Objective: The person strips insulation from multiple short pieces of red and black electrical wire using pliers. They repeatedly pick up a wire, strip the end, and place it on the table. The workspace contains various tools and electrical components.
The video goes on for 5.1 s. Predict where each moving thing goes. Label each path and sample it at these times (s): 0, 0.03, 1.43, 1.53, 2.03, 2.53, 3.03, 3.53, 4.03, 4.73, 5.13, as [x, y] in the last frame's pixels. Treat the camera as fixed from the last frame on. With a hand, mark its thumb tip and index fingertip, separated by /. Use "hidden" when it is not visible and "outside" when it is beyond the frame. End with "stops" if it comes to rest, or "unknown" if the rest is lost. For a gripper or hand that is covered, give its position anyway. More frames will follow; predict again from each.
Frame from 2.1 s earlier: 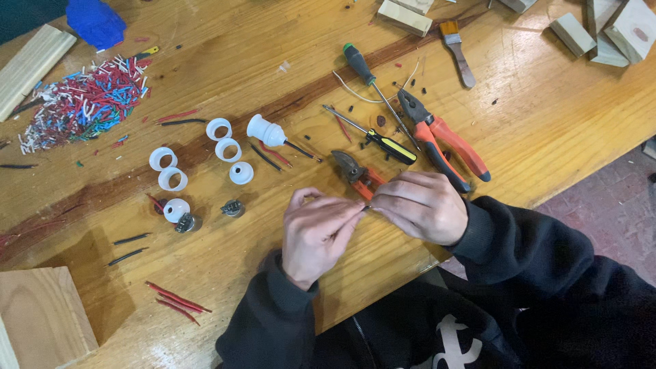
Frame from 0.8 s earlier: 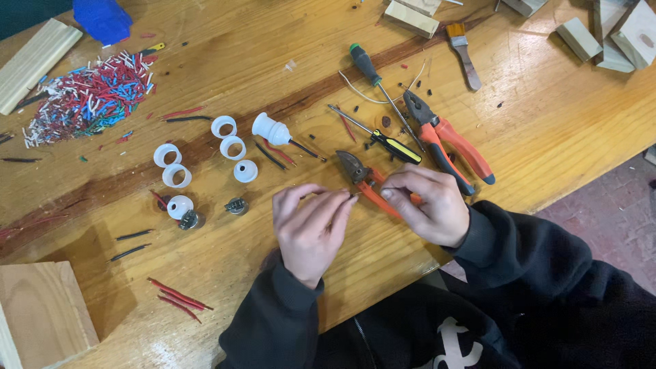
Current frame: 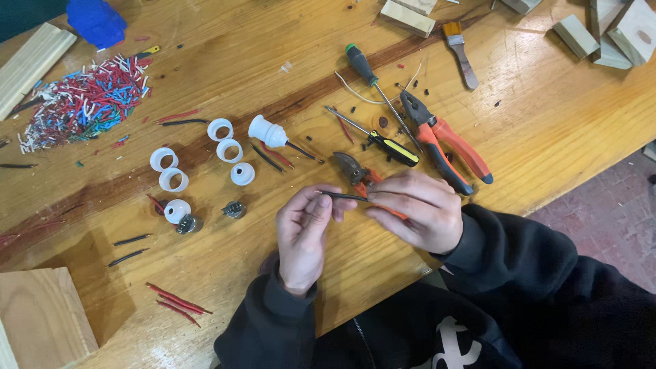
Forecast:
short black wire: [342, 196] [342, 196] [362, 207] [363, 207] [361, 205] [357, 203] [344, 198] [266, 244] [187, 304] [122, 277] [130, 264]
left hand: [326, 197]/[339, 189] [326, 197]/[339, 189] [357, 213]/[361, 209] [356, 207]/[365, 202] [354, 208]/[361, 204] [354, 204]/[357, 194] [333, 196]/[341, 196] [265, 232]/[272, 221] [187, 304]/[186, 301] [101, 324]/[59, 323] [123, 314]/[129, 312]
right hand: [368, 210]/[366, 201] [368, 208]/[366, 203] [370, 205]/[367, 206] [370, 205]/[367, 205] [370, 202]/[368, 202] [368, 200]/[365, 199] [364, 193]/[363, 195] [329, 206]/[339, 216] [208, 271]/[213, 279] [136, 272]/[144, 267] [141, 264]/[153, 250]

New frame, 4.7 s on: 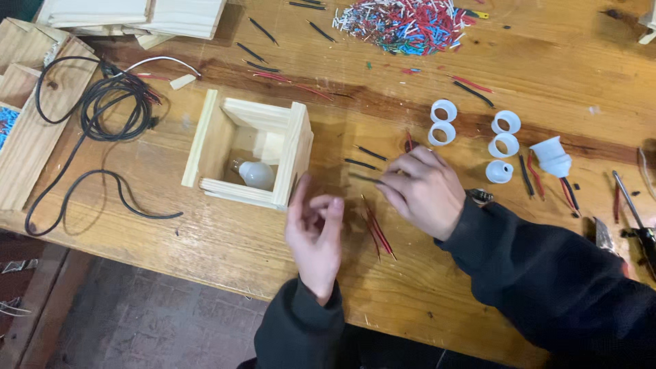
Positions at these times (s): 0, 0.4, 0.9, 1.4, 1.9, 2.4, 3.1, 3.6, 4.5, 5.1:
longer red wire piece: [377, 225] [377, 225] [377, 225] [374, 218] [395, 221] [468, 246] [460, 230] [455, 220] stops
short red wire piece: [378, 235] [378, 235] [378, 235] [378, 235] [378, 235] [378, 235] [378, 235] [402, 238] outside [649, 260]
left hand: [336, 202]/[307, 176] [367, 210]/[363, 211] [348, 214]/[348, 203] [358, 216]/[358, 212] [360, 218]/[358, 216] [483, 257]/[487, 256] [367, 262]/[365, 262] [380, 268]/[379, 264] outside [648, 260]/[637, 257]
right hand: [381, 184]/[385, 184] [366, 177]/[381, 173] [393, 216]/[396, 218] [383, 231]/[388, 230] [410, 236]/[417, 239] [476, 271]/[480, 268] [418, 243]/[424, 241] [411, 247]/[417, 249] outside [624, 292]/outside

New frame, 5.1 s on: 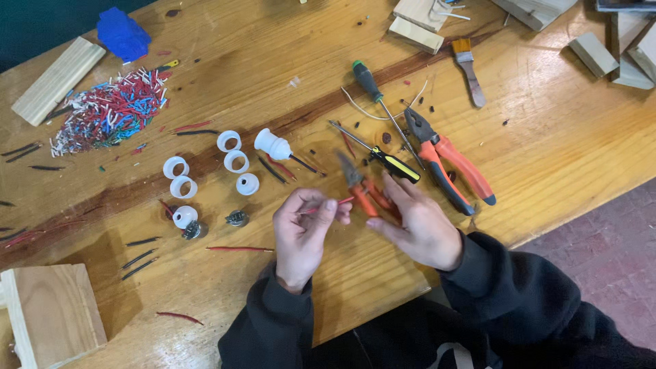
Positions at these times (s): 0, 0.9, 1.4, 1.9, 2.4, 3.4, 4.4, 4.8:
short red wire piece: [326, 206] [337, 203] [338, 200] [339, 202] [358, 242] [360, 245] [347, 218] [349, 222]
orange-handled cutting shears: [358, 183] [376, 222] [371, 218] [366, 218] [387, 241] [392, 234] [385, 217] [385, 221]
left hand: [335, 202]/[335, 200] [341, 207]/[337, 206] [331, 206]/[336, 204] [331, 207]/[340, 211] [366, 250]/[370, 259] [367, 250]/[374, 253] [348, 222]/[353, 221] [354, 238]/[362, 235]
right hand: [368, 221]/[380, 174] [370, 239]/[360, 213] [364, 230]/[359, 207] [356, 231]/[352, 211] [376, 244]/[360, 226] [388, 229]/[367, 227] [381, 218]/[371, 207] [382, 224]/[364, 214]

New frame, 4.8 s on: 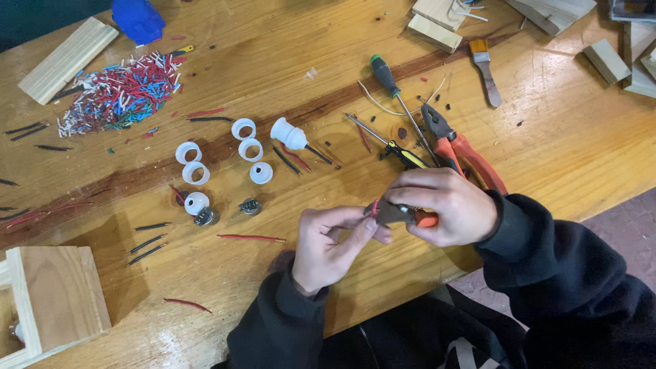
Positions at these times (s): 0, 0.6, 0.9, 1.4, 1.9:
short red wire piece: [374, 209] [370, 206] [367, 199] [365, 199] [370, 206]
left hand: [378, 225]/[386, 224] [372, 218]/[386, 217] [364, 204]/[367, 196] [362, 202]/[365, 202] [371, 215]/[375, 215]

